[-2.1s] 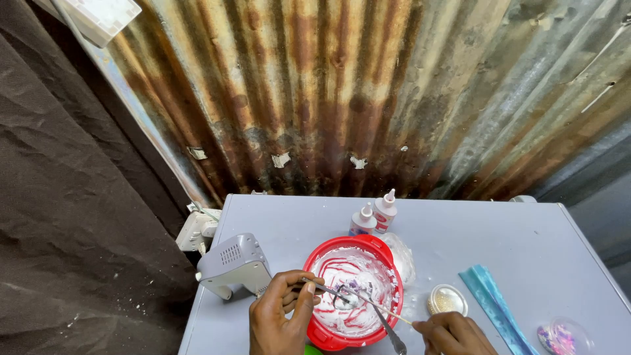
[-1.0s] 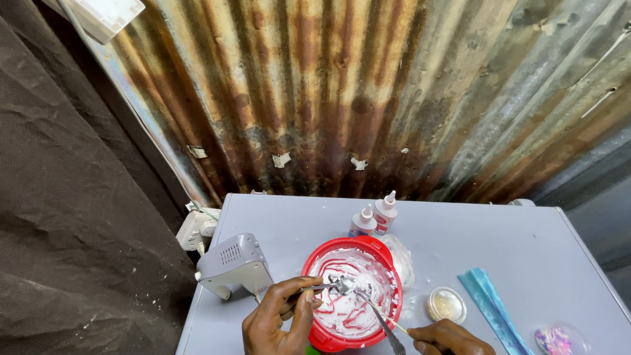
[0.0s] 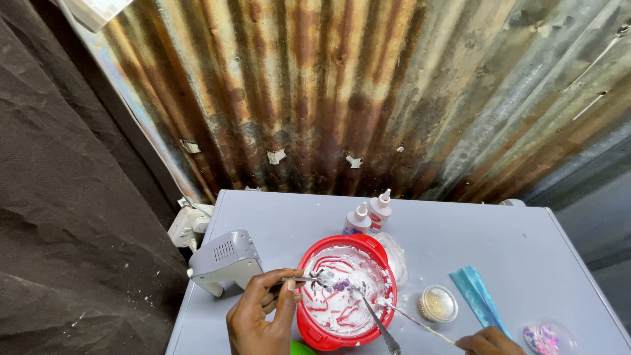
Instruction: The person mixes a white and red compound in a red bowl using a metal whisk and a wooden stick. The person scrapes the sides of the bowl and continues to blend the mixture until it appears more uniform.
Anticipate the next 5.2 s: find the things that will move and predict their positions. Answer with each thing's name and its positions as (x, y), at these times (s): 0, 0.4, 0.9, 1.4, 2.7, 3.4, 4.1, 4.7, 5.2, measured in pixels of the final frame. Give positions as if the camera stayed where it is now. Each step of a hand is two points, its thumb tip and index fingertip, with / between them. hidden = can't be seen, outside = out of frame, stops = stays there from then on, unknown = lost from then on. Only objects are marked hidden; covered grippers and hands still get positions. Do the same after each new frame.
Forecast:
metal whisk beater: (305, 279) (317, 281) (320, 281) (314, 280) (306, 276) (306, 279) (300, 275) (298, 278) (292, 280)
thin wooden stick: (426, 326) (420, 322) (395, 306) (398, 310) (378, 309) (379, 302) (372, 310) (373, 312) (403, 315)
left hand: (289, 283)/(294, 274) (301, 283)/(308, 274) (308, 284)/(314, 273) (306, 286)/(311, 275) (295, 283)/(296, 274) (300, 278)/(295, 273) (292, 279)/(289, 274) (290, 274)/(281, 275) (285, 274)/(276, 278)
right hand: (462, 354)/(454, 345) (456, 348)/(441, 331) (428, 318)/(411, 314) (424, 330)/(414, 322) (401, 327)/(394, 319) (399, 318)/(392, 307) (392, 325)/(385, 316) (400, 332)/(393, 325) (427, 333)/(418, 324)

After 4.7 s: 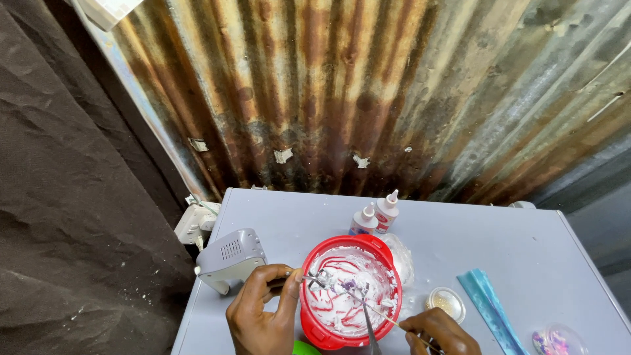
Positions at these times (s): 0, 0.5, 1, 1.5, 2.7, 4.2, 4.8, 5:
metal whisk beater: (306, 278) (299, 280) (308, 282) (317, 284) (313, 281) (303, 273) (295, 271) (300, 268)
thin wooden stick: (380, 314) (410, 317) (425, 332) (403, 320) (377, 320) (393, 313) (384, 308) (382, 322)
left hand: (298, 274)/(288, 275) (292, 274)/(284, 278) (301, 275)/(291, 277) (310, 277)/(304, 278) (300, 276)/(296, 278) (275, 265)/(274, 262) (263, 267)/(263, 265) (263, 268)/(263, 264)
right hand: (407, 334)/(400, 327) (434, 335)/(425, 327) outside/(450, 349) (434, 346)/(423, 336) (400, 338)/(394, 332) (417, 334)/(408, 325) (408, 331)/(400, 323) (390, 336)/(390, 331)

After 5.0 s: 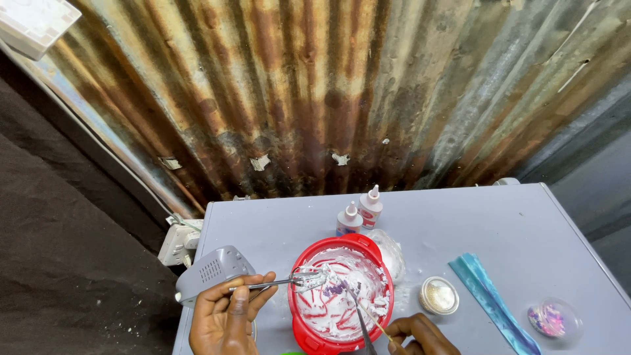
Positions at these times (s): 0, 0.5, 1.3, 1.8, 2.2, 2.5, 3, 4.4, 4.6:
metal whisk beater: (281, 282) (285, 282) (306, 283) (307, 285) (294, 283) (297, 286) (285, 290) (298, 296) (299, 297)
thin wooden stick: (376, 322) (368, 316) (365, 317) (371, 310) (375, 311) (376, 309) (397, 299) (370, 307) (370, 301)
left hand: (241, 288)/(241, 283) (259, 290)/(259, 288) (286, 300)/(292, 294) (291, 299)/(297, 295) (285, 296)/(287, 291) (285, 295)/(288, 289) (275, 293)/(279, 286) (289, 294)/(293, 288) (290, 294)/(292, 289)
right hand: (384, 337)/(385, 330) (386, 346)/(387, 329) (391, 338)/(383, 329) (393, 318)/(387, 317) (398, 331)/(392, 325) (403, 322)/(393, 319) (422, 313)/(413, 305) (393, 311)/(383, 310) (388, 316)/(384, 306)

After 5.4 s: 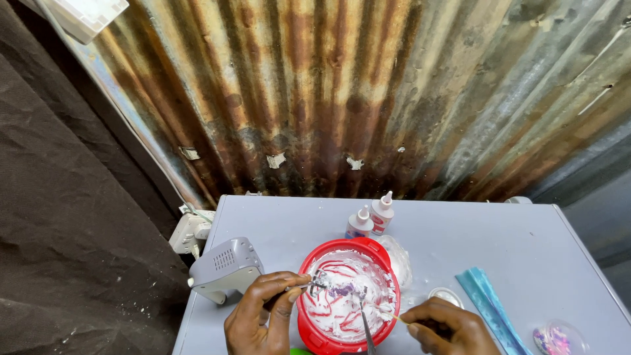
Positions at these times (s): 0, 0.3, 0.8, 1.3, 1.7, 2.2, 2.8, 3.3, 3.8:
thin wooden stick: (390, 314) (387, 321) (373, 317) (385, 319) (387, 319) (381, 315) (383, 321) (382, 322) (378, 326)
left hand: (295, 288)/(296, 282) (293, 280)/(291, 280) (293, 284)/(291, 280) (291, 282)/(288, 279) (299, 284)/(298, 279) (304, 288)/(305, 283) (297, 283)/(295, 279) (293, 281)/(288, 277) (293, 272)/(286, 273)
right hand: (411, 326)/(401, 319) (412, 337)/(406, 334) (391, 337)/(384, 326) (408, 339)/(402, 332) (412, 332)/(402, 325) (408, 329)/(398, 324) (401, 338)/(394, 327) (407, 340)/(395, 331) (404, 344)/(398, 342)

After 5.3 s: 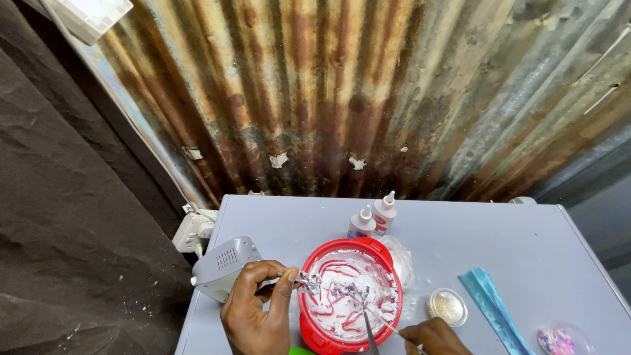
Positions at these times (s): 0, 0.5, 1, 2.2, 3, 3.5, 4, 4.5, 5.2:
thin wooden stick: (385, 321) (422, 305) (453, 318) (376, 327) (380, 326) (384, 319) (374, 330) (361, 330) (351, 314)
left hand: (292, 271)/(283, 274) (293, 271)/(284, 275) (294, 272)/(286, 276) (283, 275)/(274, 276) (294, 283)/(285, 280) (299, 283)/(290, 281) (291, 277)/(280, 278) (280, 272)/(273, 280) (270, 273)/(263, 278)
right hand: (405, 344)/(398, 332) (457, 322)/(446, 313) (491, 335)/(481, 331) (395, 347)/(391, 336) (403, 341)/(393, 331) (409, 334)/(401, 331) outside/(402, 350) (368, 347)/(383, 354) (364, 342)/(365, 347)

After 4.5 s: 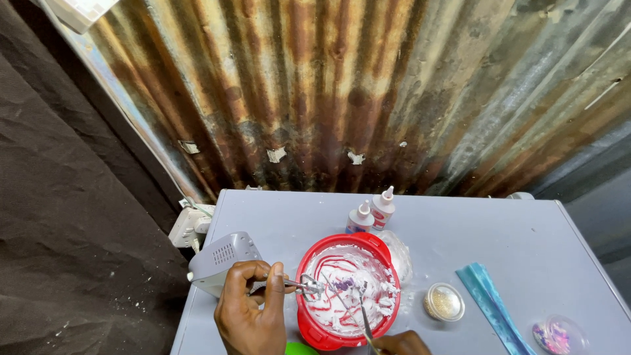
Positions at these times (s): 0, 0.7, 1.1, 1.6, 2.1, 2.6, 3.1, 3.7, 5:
thin wooden stick: (358, 325) (348, 310) (348, 315) (362, 321) (366, 323) (358, 330) (364, 329) (381, 314) (376, 324)
left hand: (276, 268)/(270, 276) (266, 269)/(259, 274) (268, 270)/(260, 274) (270, 272)/(261, 272) (277, 273)/(266, 275) (283, 276)/(273, 278) (278, 272)/(269, 281) (290, 271)/(282, 279) (291, 276)/(283, 286)
right hand: (365, 342)/(380, 349) (361, 337)/(361, 342) (358, 336)/(363, 337) (368, 343)/(373, 340) outside/(379, 339) (373, 347)/(377, 351) outside (419, 326)/(400, 322) (395, 352)/(391, 335)

